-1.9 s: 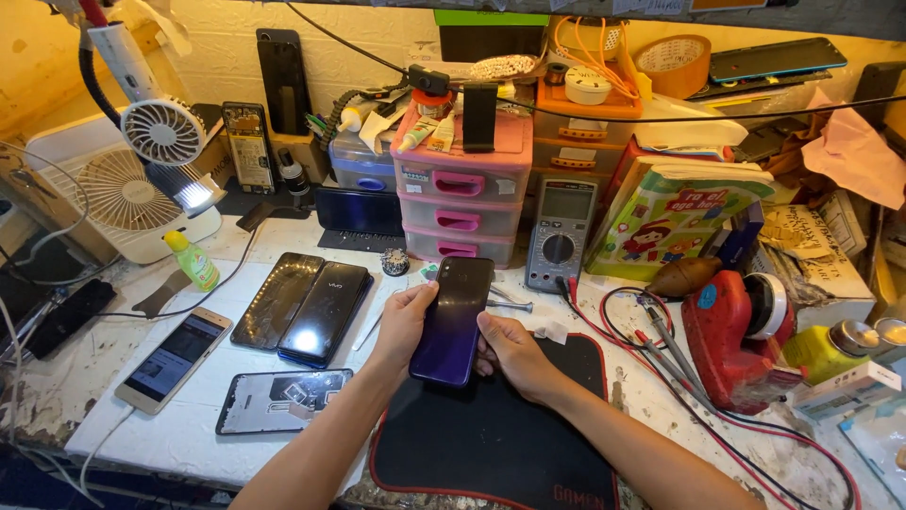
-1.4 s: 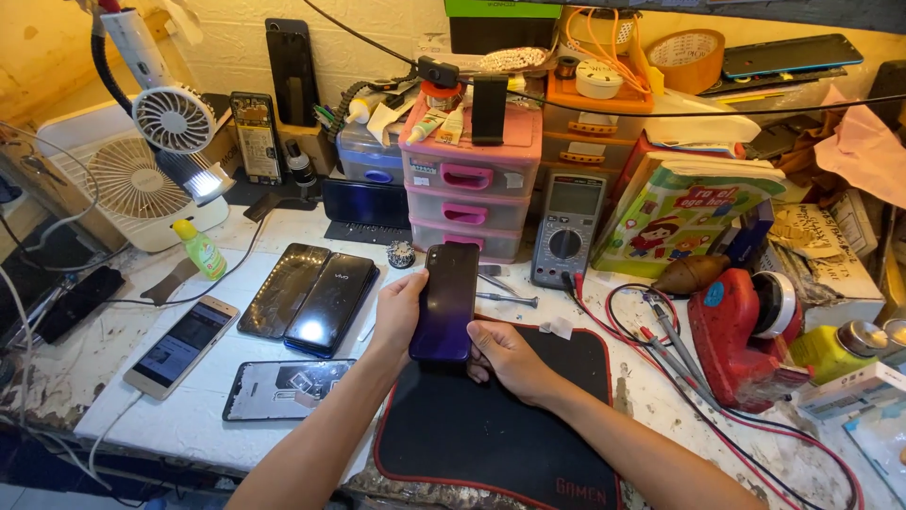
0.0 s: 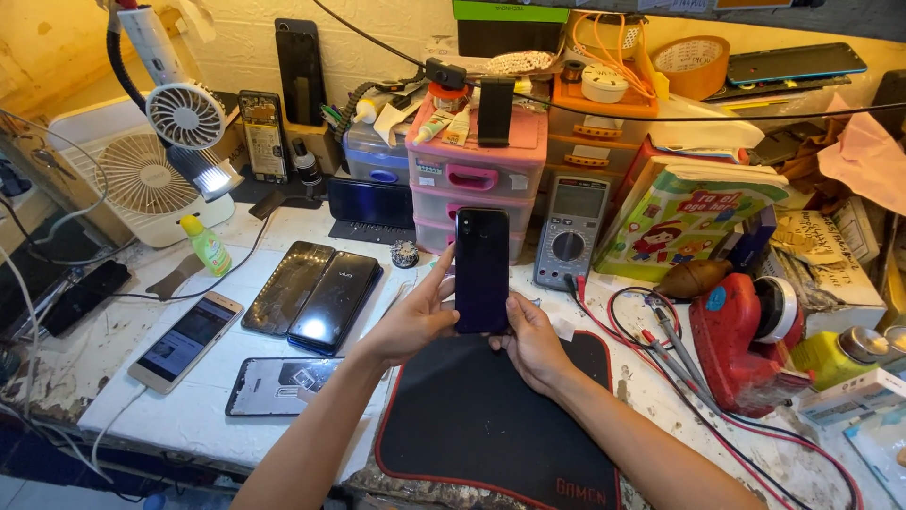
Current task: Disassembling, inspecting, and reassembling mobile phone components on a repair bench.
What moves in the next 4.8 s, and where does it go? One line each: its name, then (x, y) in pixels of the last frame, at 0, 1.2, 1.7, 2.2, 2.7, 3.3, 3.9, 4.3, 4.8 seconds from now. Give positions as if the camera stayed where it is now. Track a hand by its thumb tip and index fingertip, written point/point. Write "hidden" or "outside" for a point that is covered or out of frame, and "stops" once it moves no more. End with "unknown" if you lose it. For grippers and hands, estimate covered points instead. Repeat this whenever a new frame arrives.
purple gradient phone: (481, 271) (484, 269) (451, 296) (450, 292) (435, 289) (428, 284) (431, 286) (430, 285) (421, 281)
left hand: (458, 317)/(454, 243) (467, 326)/(475, 262) (412, 260)/(421, 240) (414, 255)/(479, 266) (403, 254)/(457, 262) (394, 249)/(451, 249) (399, 247)/(451, 251) (396, 248)/(449, 255) (384, 246)/(435, 247)
right hand: (509, 298)/(486, 298) (511, 298)/(488, 297) (491, 311)/(466, 316) (478, 321)/(463, 338) (484, 322)/(467, 339) (467, 337)/(472, 353) (477, 327)/(472, 346) (497, 317)/(480, 326) (484, 376)/(456, 351)

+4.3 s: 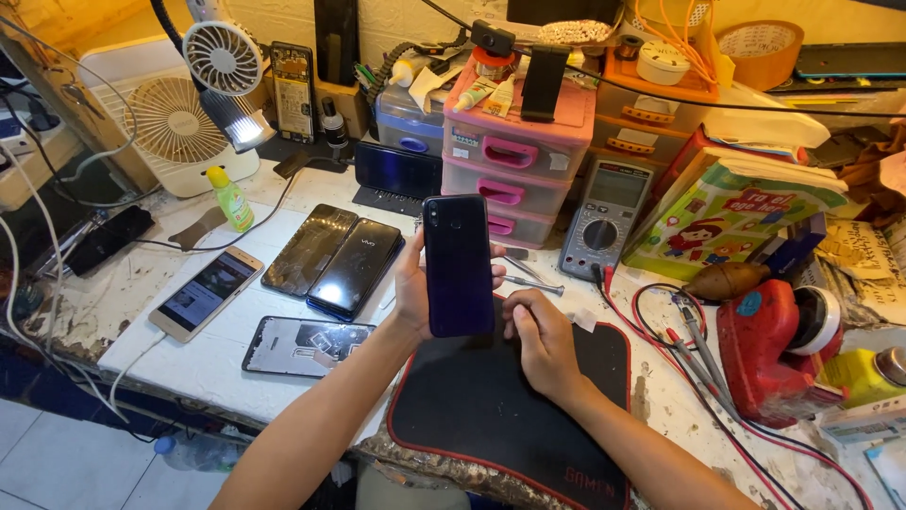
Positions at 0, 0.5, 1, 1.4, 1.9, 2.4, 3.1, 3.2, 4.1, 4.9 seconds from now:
purple gradient phone: (457, 265) (449, 260) (447, 261) (455, 266) (486, 302) (469, 283) (476, 291) (474, 291) (468, 293) (484, 291)
left hand: (425, 223)/(480, 236) (413, 220)/(466, 227) (415, 216)/(471, 230) (426, 222)/(484, 238) (472, 267)/(506, 269) (454, 236)/(509, 260) (465, 245)/(518, 265) (460, 240)/(518, 264) (457, 240)/(495, 270) (454, 239)/(492, 257)
right hand: (522, 305)/(503, 311) (507, 364)/(479, 335) (492, 384)/(463, 350) (481, 364)/(457, 324) (503, 302)/(480, 258) (445, 441)/(413, 391) (433, 453)/(411, 408) (434, 458)/(407, 410) (488, 381)/(459, 339) (511, 313)/(494, 283)

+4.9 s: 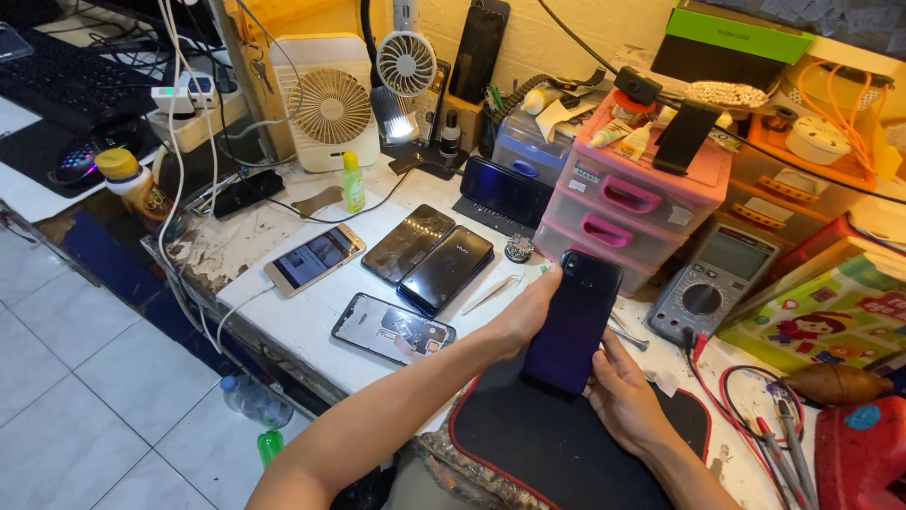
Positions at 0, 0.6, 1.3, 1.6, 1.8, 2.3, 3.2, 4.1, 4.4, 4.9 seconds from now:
purple gradient phone: (572, 323) (611, 297) (476, 244) (472, 255) (470, 255) (469, 254) (477, 242) (464, 257) stops
gray phone panel: (394, 331) (394, 331) (394, 331) (394, 331) (394, 331) (394, 331) (394, 331) (408, 340) (401, 351) (377, 361)
left hand: (556, 265)/(588, 293) (600, 348)/(589, 266) (466, 284)/(463, 200) (458, 290)/(460, 214) (462, 293)/(458, 213) (462, 296)/(458, 211) (473, 278)/(469, 198) (379, 372)/(395, 309) (375, 386)/(370, 349) (361, 392)/(335, 371)
right hand: (596, 352)/(581, 319) (596, 355)/(590, 349) (576, 360)/(568, 325) (574, 361)/(568, 326) (575, 361)/(566, 327) (575, 363)/(565, 329) (577, 361)/(563, 338) (577, 363)/(561, 339) (577, 364)/(559, 345) (574, 366)/(554, 358)

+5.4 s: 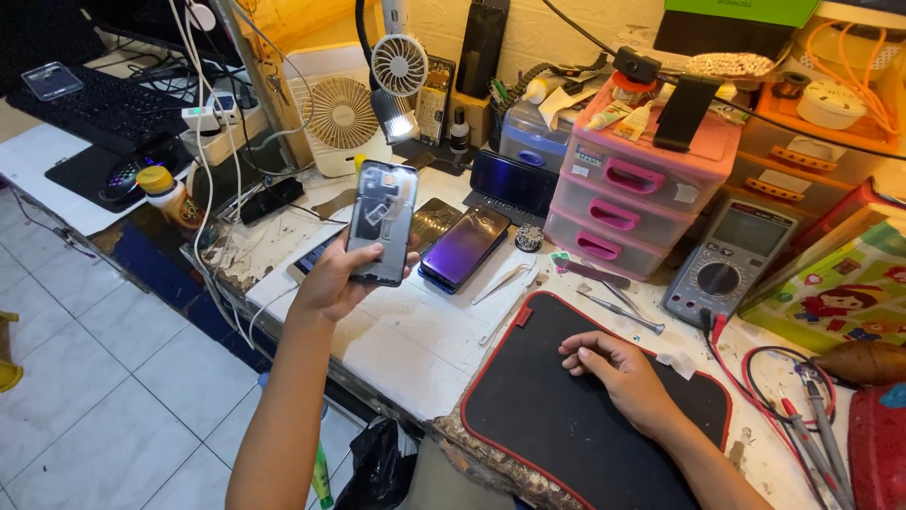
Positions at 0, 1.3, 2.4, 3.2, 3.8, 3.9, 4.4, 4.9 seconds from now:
gray phone panel: (382, 222) (426, 226) (495, 266) (579, 326) (431, 209) (433, 216) (433, 220) (431, 226)
black phone with cracked screen: (430, 224) (430, 224) (501, 274) (592, 335) (570, 338) stops
left hand: (381, 248)/(393, 217) (419, 255)/(424, 178) (484, 290)/(489, 201) (566, 376)/(576, 271) (430, 244)/(426, 162) (433, 248)/(424, 168) (430, 246)/(426, 176) (410, 233)/(429, 179)
right hand: (582, 348)/(562, 349) (580, 350)/(562, 350) (578, 350)/(557, 339) (607, 332)/(569, 334) stops

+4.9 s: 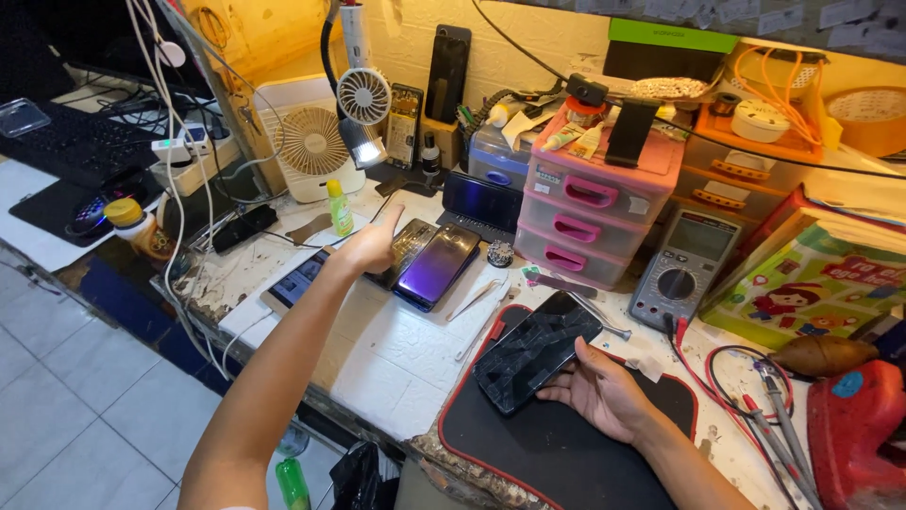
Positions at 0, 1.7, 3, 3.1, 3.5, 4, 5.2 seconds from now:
black phone with cracked screen: (537, 351) (411, 109) (403, 112) (404, 112) (401, 124) stops
left hand: (382, 256)/(399, 202) (429, 138)/(388, 109) (411, 146)/(372, 109) (403, 142)/(368, 112) (429, 140)/(442, 151) (619, 380)/(636, 344) (533, 318)/(551, 313)

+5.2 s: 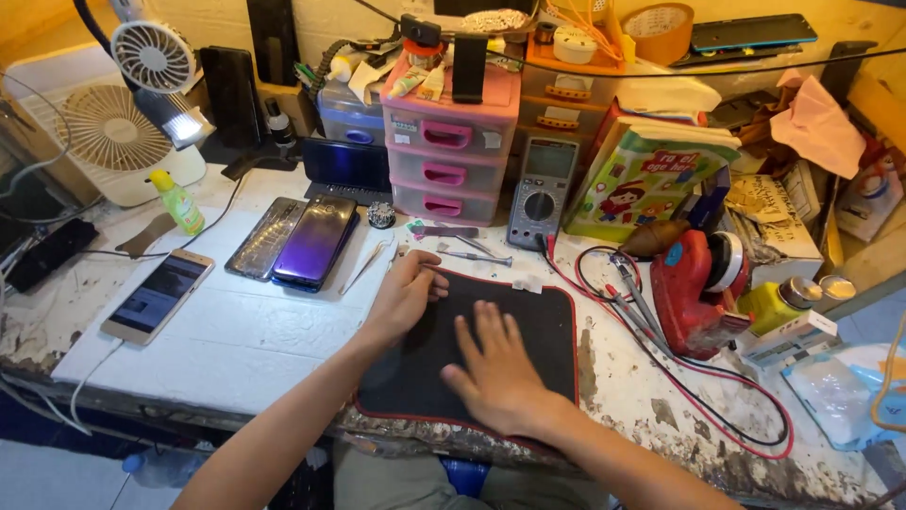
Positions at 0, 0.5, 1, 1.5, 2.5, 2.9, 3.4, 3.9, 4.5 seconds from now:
small white paper scrap: (528, 283) (528, 283) (519, 276) (515, 282) (481, 260) (465, 256) (462, 263) (463, 263) (470, 262)
left hand: (429, 266)/(445, 257) (373, 236)/(386, 225) (416, 273)/(426, 256) (400, 263)/(406, 245) (387, 254)/(393, 247) (397, 233)/(415, 223) (409, 223)/(422, 220) (411, 220)/(424, 219) (416, 218)/(420, 213)
right hand: (441, 373)/(456, 319) (365, 427)/(366, 402) (518, 287)/(517, 267) (524, 282)/(514, 278) (492, 264)/(480, 261) (470, 262)/(462, 256) (465, 267)/(462, 259) (466, 267)/(464, 262) (471, 262)/(470, 257)

